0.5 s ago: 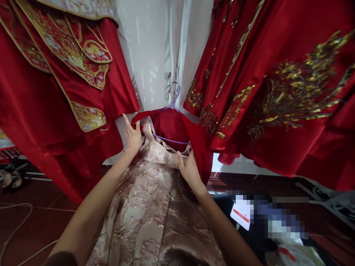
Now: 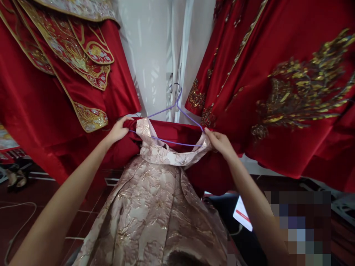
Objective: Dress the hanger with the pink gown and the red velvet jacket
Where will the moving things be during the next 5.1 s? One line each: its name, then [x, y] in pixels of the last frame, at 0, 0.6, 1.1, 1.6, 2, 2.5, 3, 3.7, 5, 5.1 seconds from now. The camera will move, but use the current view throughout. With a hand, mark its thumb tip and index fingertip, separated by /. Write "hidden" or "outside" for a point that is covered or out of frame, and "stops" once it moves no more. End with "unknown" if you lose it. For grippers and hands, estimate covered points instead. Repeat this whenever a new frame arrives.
pink brocade gown: [158, 207] [160, 208] [162, 210] [158, 209] [164, 214] [162, 215] [163, 212] [158, 214] stops
red velvet jacket: [172, 138] [129, 163] stops
purple wire hanger: [175, 118] [176, 119] [178, 119] [175, 121] [175, 121] [175, 121] [168, 123] [169, 123] [173, 123] [173, 123]
left hand: [129, 129]/[134, 122] [142, 135]/[138, 127] [145, 124]/[144, 129] [141, 140]/[138, 147] [171, 140]/[170, 145] [159, 147]/[159, 150] [177, 151]/[176, 155] [129, 136]/[130, 139] [127, 130]/[129, 132] [135, 123]/[137, 125]
right hand: [205, 131]/[206, 139] [210, 129]/[208, 128] [214, 129]/[214, 129] [224, 148]/[225, 146] [217, 149]/[216, 148] [227, 146]/[227, 145] [207, 126]/[207, 126] [205, 123]/[207, 125] stops

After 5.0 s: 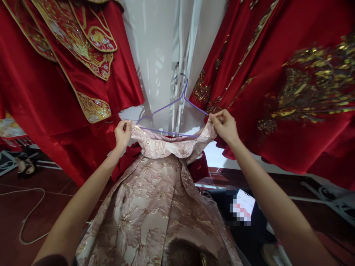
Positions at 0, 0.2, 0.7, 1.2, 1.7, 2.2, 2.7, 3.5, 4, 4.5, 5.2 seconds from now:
red velvet jacket: [132, 155] [132, 155] [132, 155] [131, 154] [131, 153] [129, 138] [129, 138] [144, 134] [148, 131] [172, 127] [182, 126]
purple wire hanger: [180, 112] [180, 111] [180, 111] [180, 111] [181, 111] [183, 108] [187, 109] [185, 110] stops
left hand: [130, 122]/[132, 124] [139, 115]/[140, 118] [138, 129]/[139, 129] [133, 145]/[131, 145] [138, 144]/[138, 145] [129, 106]/[129, 110] [132, 111]/[131, 114] [155, 93]/[153, 101] [169, 108]/[168, 113] [163, 115]/[160, 119] [162, 119]/[161, 120]
right hand: [211, 116]/[215, 118] [210, 116]/[214, 119] [208, 117]/[212, 120] [208, 117]/[212, 120] [208, 117]/[212, 120] [208, 118]/[212, 122] [212, 116]/[214, 120] [209, 118]/[212, 121] [196, 118]/[203, 126] [183, 117]/[185, 116] [208, 126]/[217, 127]

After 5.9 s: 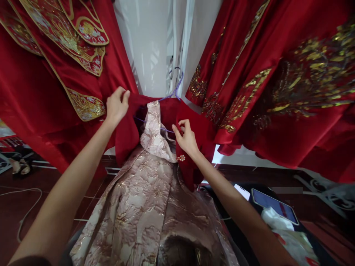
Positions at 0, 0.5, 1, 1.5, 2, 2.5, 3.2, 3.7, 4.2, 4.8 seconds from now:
red velvet jacket: [175, 120] [173, 129] [172, 137] stops
left hand: [131, 92]/[130, 96] [167, 134]/[165, 132] [165, 138]/[165, 134] [170, 140]/[169, 137] [170, 140]/[170, 136] [175, 140]/[175, 140] [165, 140]/[166, 134] [165, 138]/[167, 134] stops
right hand: [175, 127]/[179, 127] [173, 132]/[177, 130] [172, 137]/[173, 133] [174, 137]/[172, 130] [173, 138]/[173, 128] [173, 134]/[170, 129] [173, 135]/[172, 132] [173, 135]/[171, 132] [171, 136]/[170, 130] [170, 137]/[170, 130]

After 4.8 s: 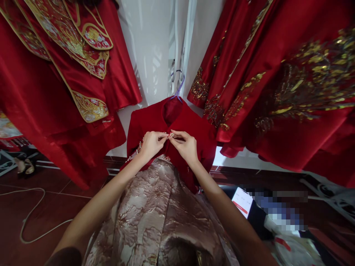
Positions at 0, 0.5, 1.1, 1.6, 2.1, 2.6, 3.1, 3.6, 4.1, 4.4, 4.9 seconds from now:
left hand: [168, 138]/[170, 136] [167, 145]/[167, 134] [140, 163]/[142, 158] [170, 173]/[167, 160] [151, 157]/[163, 161] [150, 166]/[165, 160] [161, 163]/[165, 164] [159, 158]/[158, 150] [149, 146]/[146, 144] [149, 143]/[148, 143] [149, 146]/[149, 144]
right hand: [171, 138]/[171, 131] [171, 146]/[177, 136] [189, 151]/[184, 154] unknown

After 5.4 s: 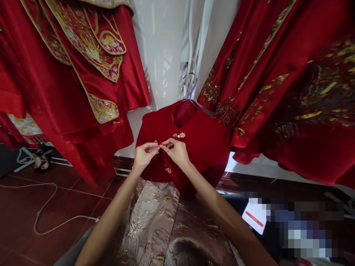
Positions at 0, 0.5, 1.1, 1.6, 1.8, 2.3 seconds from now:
left hand: [159, 149]/[158, 146] [159, 149]/[158, 146] [165, 170]/[168, 165] [168, 172]/[169, 170] [166, 172]/[164, 169] [168, 173]/[167, 169]
right hand: [162, 146]/[162, 146] [165, 147]/[168, 146] [173, 173]/[171, 170] [180, 165]/[177, 159] [172, 170]/[168, 165] [171, 169]/[167, 166]

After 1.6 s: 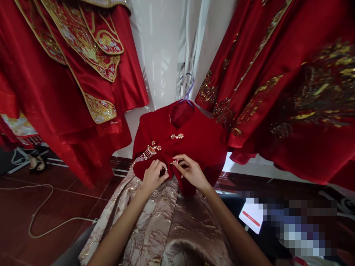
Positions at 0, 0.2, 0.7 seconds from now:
right hand: [177, 165]/[174, 160] [169, 171]/[165, 166] [168, 169]/[164, 166]

